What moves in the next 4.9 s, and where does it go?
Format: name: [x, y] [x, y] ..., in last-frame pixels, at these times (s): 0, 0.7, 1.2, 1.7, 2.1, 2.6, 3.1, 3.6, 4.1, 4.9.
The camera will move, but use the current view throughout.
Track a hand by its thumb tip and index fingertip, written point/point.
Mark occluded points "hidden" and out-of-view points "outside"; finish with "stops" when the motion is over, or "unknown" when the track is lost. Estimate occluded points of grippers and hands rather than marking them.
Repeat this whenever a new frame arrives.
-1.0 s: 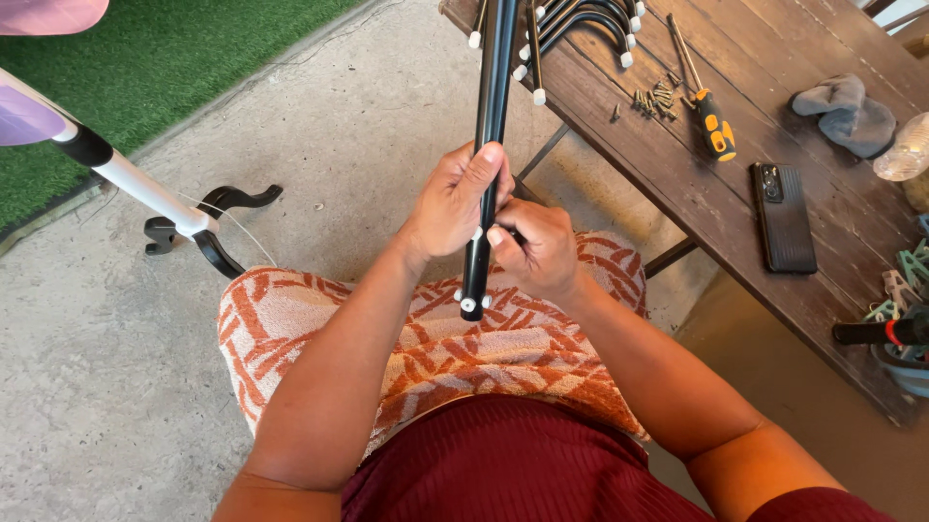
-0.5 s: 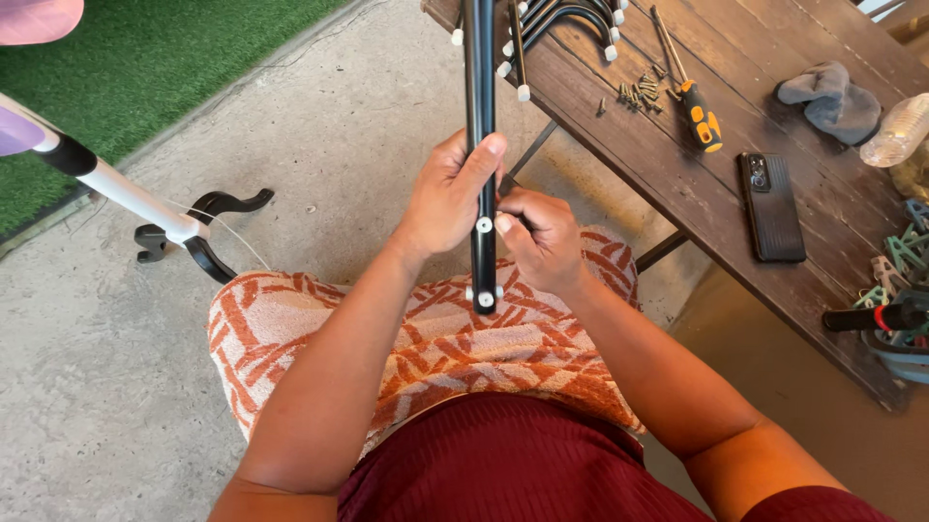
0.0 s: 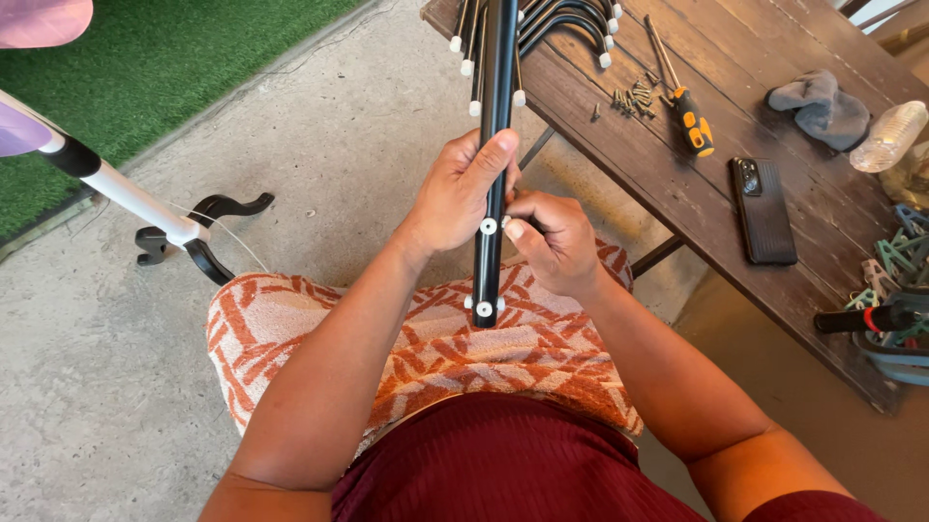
black metal tube with white knobs: [498, 116] [497, 99] [586, 46] [673, 19] [647, 30] [649, 28] [656, 17] stops
purple-bladed stand fan: [76, 158] [76, 158] [76, 158] [76, 158] [76, 158] [76, 158] [76, 158] [76, 158] outside [429, 70]
left hand: [508, 138]/[507, 175] [518, 130]/[511, 166] [594, 83]/[581, 128] [581, 105]/[564, 92] [574, 124]/[559, 87] [575, 121]/[545, 76] [544, 131]/[508, 74] [155, 166]/[101, 176] [113, 148]/[85, 134] [420, 149]/[409, 135]
right hand: [512, 225]/[507, 227] [519, 213]/[519, 222] [534, 222]/[532, 238] [593, 69]/[577, 99] [587, 86]/[574, 125] [678, 128]/[681, 99] [654, 135]/[668, 106] [364, 141]/[354, 112] [301, 153]/[283, 129] [520, 86]/[530, 48]

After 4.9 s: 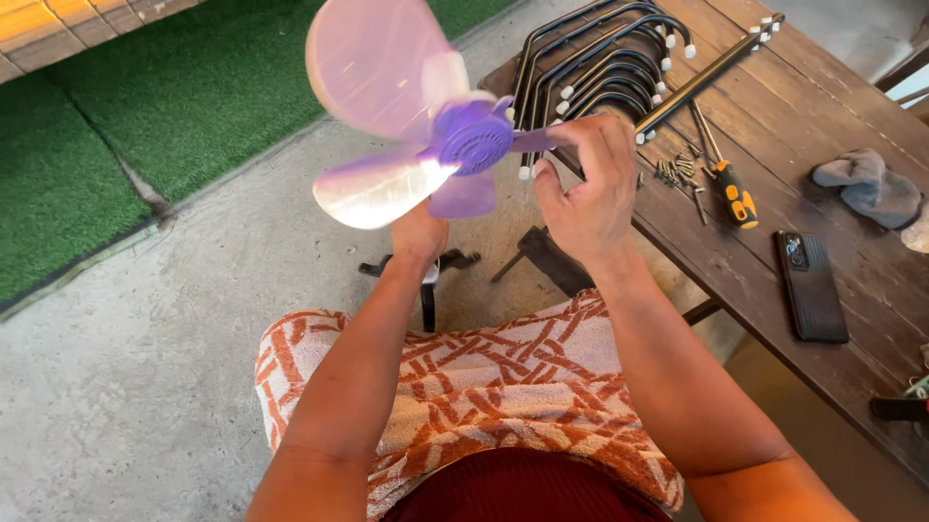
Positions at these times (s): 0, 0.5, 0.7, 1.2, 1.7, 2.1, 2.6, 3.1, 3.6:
purple-bladed stand fan: [453, 157] [449, 203] [458, 223] [469, 226] [470, 205] [462, 211] [458, 197] [458, 207] [477, 207]
left hand: [442, 200]/[432, 186] [445, 225]/[442, 219] [437, 301]/[406, 307] [492, 247]/[425, 169] [510, 227]/[427, 166] [510, 230]/[450, 171] [444, 227]/[368, 179] [505, 237]/[463, 153] [519, 229]/[488, 175]
right hand: [542, 159]/[553, 127] [506, 209]/[515, 196] [505, 224]/[514, 210] [515, 229]/[522, 215] [521, 216]/[529, 205] [524, 219]/[538, 210] [613, 189]/[613, 181] [499, 124]/[490, 107] [525, 128]/[539, 106]

